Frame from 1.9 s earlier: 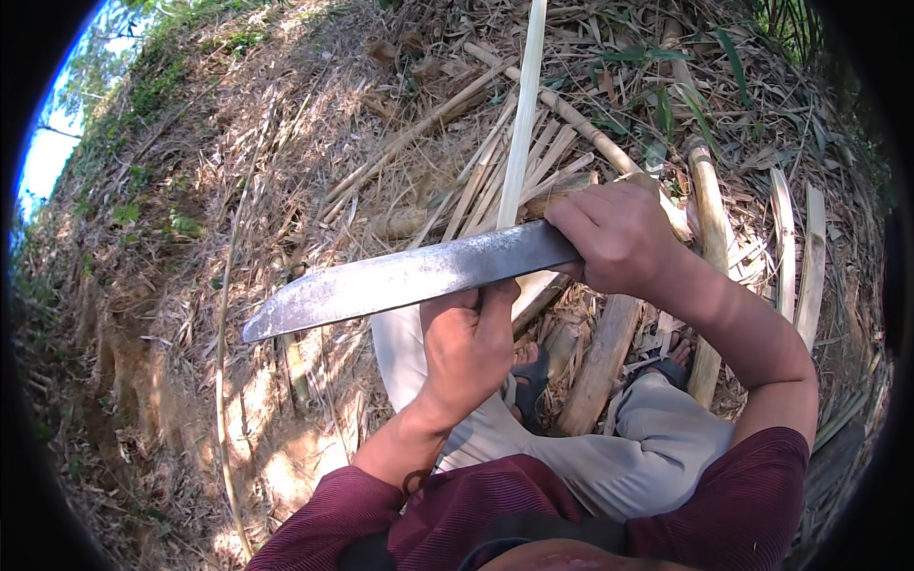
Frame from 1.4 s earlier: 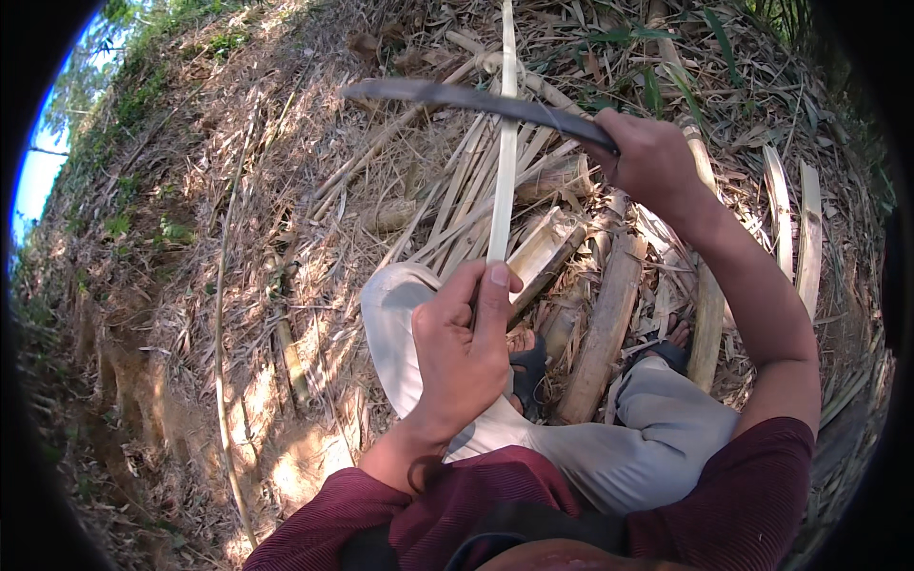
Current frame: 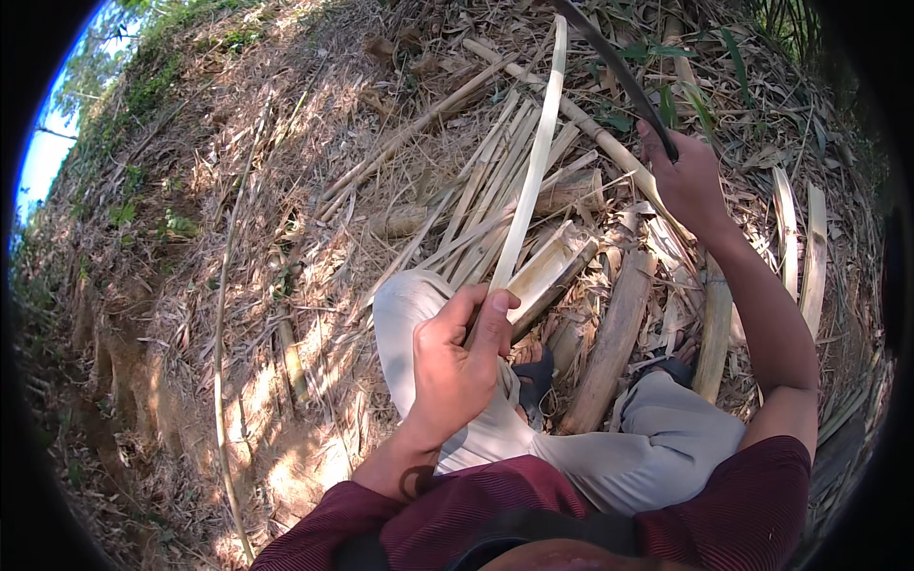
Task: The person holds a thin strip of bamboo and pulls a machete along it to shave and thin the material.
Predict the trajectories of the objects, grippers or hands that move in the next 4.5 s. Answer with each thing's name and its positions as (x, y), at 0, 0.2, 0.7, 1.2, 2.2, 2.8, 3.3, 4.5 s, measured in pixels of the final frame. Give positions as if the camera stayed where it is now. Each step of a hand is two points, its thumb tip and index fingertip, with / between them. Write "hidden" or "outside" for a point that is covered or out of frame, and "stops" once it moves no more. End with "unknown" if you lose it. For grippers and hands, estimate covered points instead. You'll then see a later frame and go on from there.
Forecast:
machete: (623, 74) (605, 108) (599, 111) (474, 244) (501, 211) (476, 233) (511, 173) (569, 43)
long thin bamboo strip: (531, 186) (524, 197) (542, 205) (521, 197) (476, 173) (490, 193) (523, 208) (552, 176)
left hand: (501, 298)/(511, 308) (505, 299)/(521, 308) (531, 250)/(555, 270) (497, 258)/(501, 262) (474, 231)/(486, 244) (486, 244)/(493, 247) (503, 247)/(522, 269) (520, 288)/(536, 315)
right hand: (632, 128)/(642, 160) (590, 130)/(591, 167) (567, 155)/(577, 172) (572, 249)/(578, 243) (590, 217)/(595, 209) (577, 229)/(580, 218) (618, 183)/(619, 169) (639, 117)/(650, 112)

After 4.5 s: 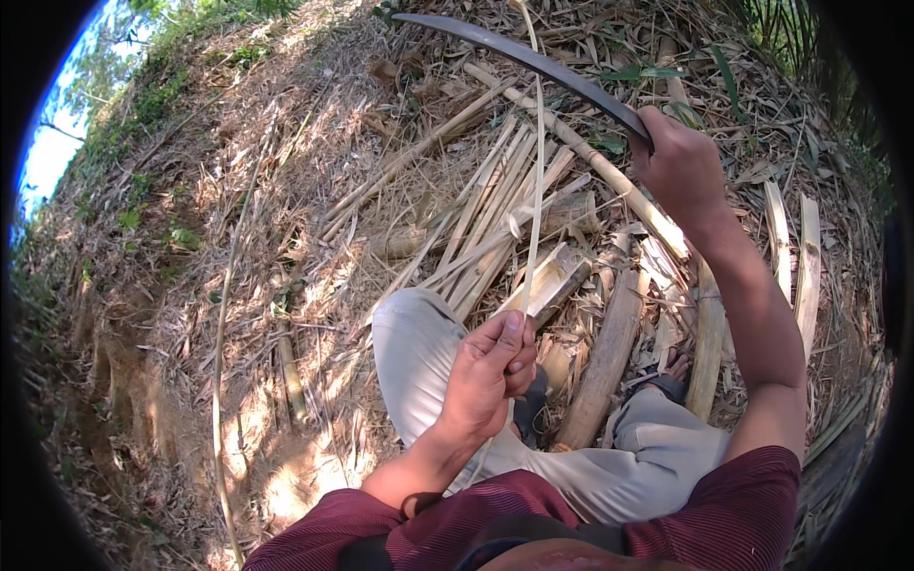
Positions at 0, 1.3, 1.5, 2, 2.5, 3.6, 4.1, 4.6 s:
machete: (557, 74) (609, 148) (610, 204) (649, 211) (667, 296) (705, 354) (727, 305) (709, 221)
long thin bamboo strip: (538, 200) (569, 184) (573, 211) (621, 219) (685, 268) (685, 309) (676, 290) (663, 228)
left hand: (508, 304)/(523, 330) (483, 298)/(486, 311) (500, 320)/(497, 332) (542, 316)/(543, 327) (614, 349)/(606, 359) (606, 385)/(601, 398) (603, 357)/(598, 372) (558, 327)/(546, 326)
right hand: (622, 142)/(633, 137) (655, 182)/(668, 186) (664, 221)/(667, 219) (685, 235)/(688, 235) (689, 342)/(701, 327) (736, 371)/(736, 360) (731, 343)/(740, 339) (673, 224)/(684, 224)

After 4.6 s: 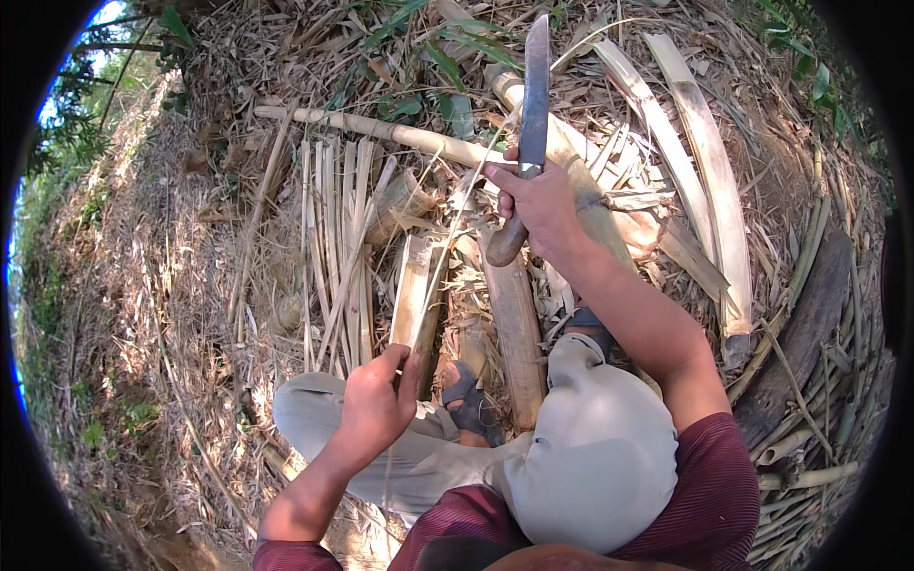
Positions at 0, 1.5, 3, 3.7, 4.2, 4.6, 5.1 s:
machete: (533, 136) (535, 180) (547, 166) (538, 173) (530, 176) (512, 185) (500, 186)
long thin bamboo strip: (473, 186) (471, 244) stops
left hand: (416, 360)/(407, 362) (467, 242)/(456, 187) (533, 345)/(500, 349) (511, 363)/(486, 354) (510, 360)/(484, 348) (501, 355)/(473, 357) (491, 373)/(477, 359)
right hand: (486, 169)/(504, 157) (546, 241)/(553, 243) (517, 213)/(536, 216) (498, 281)/(509, 232) (487, 279)/(495, 228) (479, 276)/(479, 235) (465, 280)/(469, 229)

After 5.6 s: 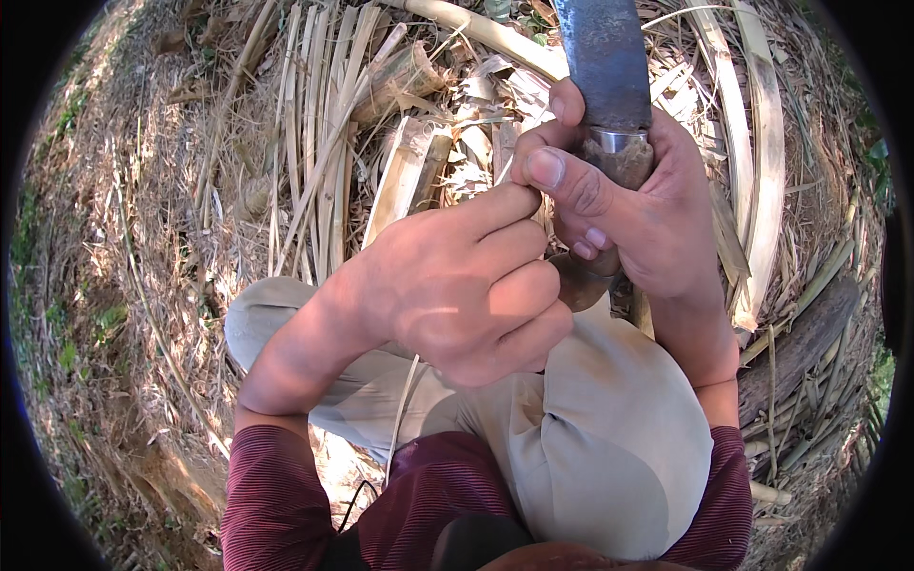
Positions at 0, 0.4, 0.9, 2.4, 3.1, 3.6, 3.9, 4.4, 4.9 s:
machete: (610, 71) (595, 73) (608, 101) (549, 121) (536, 119) (541, 141) (552, 140) (646, 94) (659, 139)
long thin bamboo strip: (504, 171) (504, 171) (522, 132) (536, 147) (545, 153) (571, 178) (573, 176) (574, 120) (601, 124)
left hand: (482, 304)/(498, 306) (491, 320)/(491, 303) (527, 155)/(507, 157) (523, 165)/(518, 201) (545, 181)/(537, 225) (562, 203)/(551, 253) (557, 188)/(545, 236) (568, 124)/(560, 151) (599, 129)/(593, 146)
right hand: (532, 166)/(543, 116) (514, 153)/(533, 107) (606, 169)/(616, 169) (602, 180)/(618, 160) (604, 163)/(625, 148) (639, 139)/(643, 133) (646, 140)/(652, 132) (655, 175)/(652, 182) (691, 174)/(692, 195)

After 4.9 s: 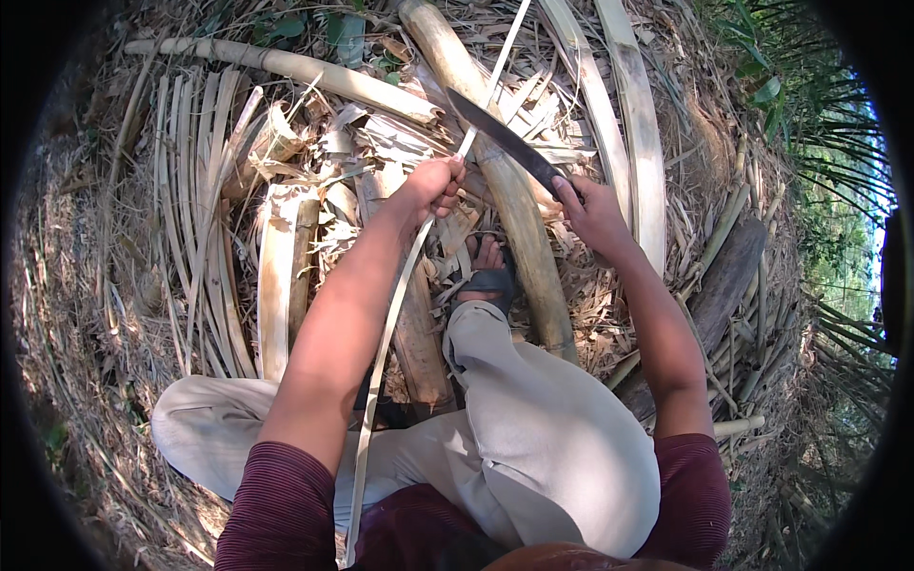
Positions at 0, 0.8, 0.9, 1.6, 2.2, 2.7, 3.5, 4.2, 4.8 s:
machete: (523, 153) (555, 103) (554, 105) (570, 114) (531, 159) (540, 165) (544, 161) (555, 141) (560, 131)
long thin bamboo strip: (461, 153) (451, 159) (453, 162) (481, 163) (477, 172) (469, 174) (474, 165) (467, 167) (464, 168)
left hand: (461, 157)/(456, 176) (451, 175)/(447, 186) (453, 173)/(450, 190) (476, 167)/(466, 189) (470, 177)/(461, 202) (466, 183)/(458, 201) (472, 174)/(462, 193) (466, 172)/(460, 192) (465, 176)/(458, 190)
right hand: (561, 179)/(566, 197) (575, 141)/(572, 164) (578, 147)/(575, 168) (580, 160)/(581, 185) (571, 198)/(577, 204) (579, 206)/(583, 206) (573, 209)/(579, 208) (577, 201)/(582, 209) (575, 196)/(589, 208)

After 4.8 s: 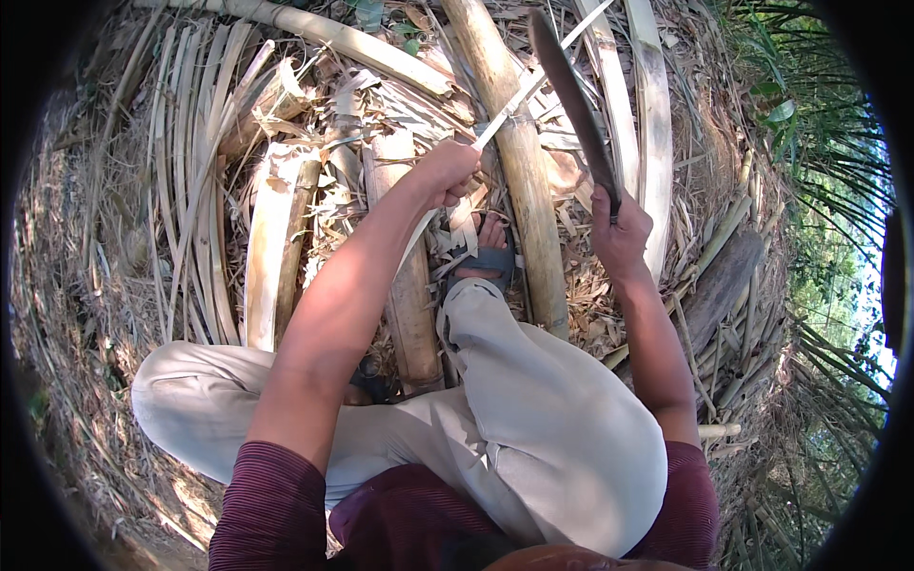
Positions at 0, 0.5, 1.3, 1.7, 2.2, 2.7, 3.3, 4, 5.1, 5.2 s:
machete: (583, 121) (560, 141) (560, 132) (559, 132) (551, 127) (553, 127) (554, 108) (543, 130) (561, 136) (567, 127)
long thin bamboo strip: (480, 144) (483, 141) (488, 135) (487, 141) (494, 129) (486, 132) (484, 135) (485, 137) (495, 157) (496, 157)
left hand: (479, 152)/(472, 165) (481, 148)/(472, 164) (484, 139)/(480, 160) (485, 142)/(481, 166) (496, 134)/(491, 155) (485, 134)/(479, 155) (485, 139)/(480, 161) (486, 137)/(478, 161) (489, 162)/(473, 183) (488, 161)/(471, 182)
right hand: (589, 187)/(601, 201) (590, 195)/(597, 193) (582, 177)/(588, 188) (581, 176)/(579, 199) (577, 175)/(587, 180) (575, 171)/(585, 182) (578, 158)/(587, 174) (574, 157)/(594, 175) (583, 179)/(586, 194) (586, 175)/(588, 192)

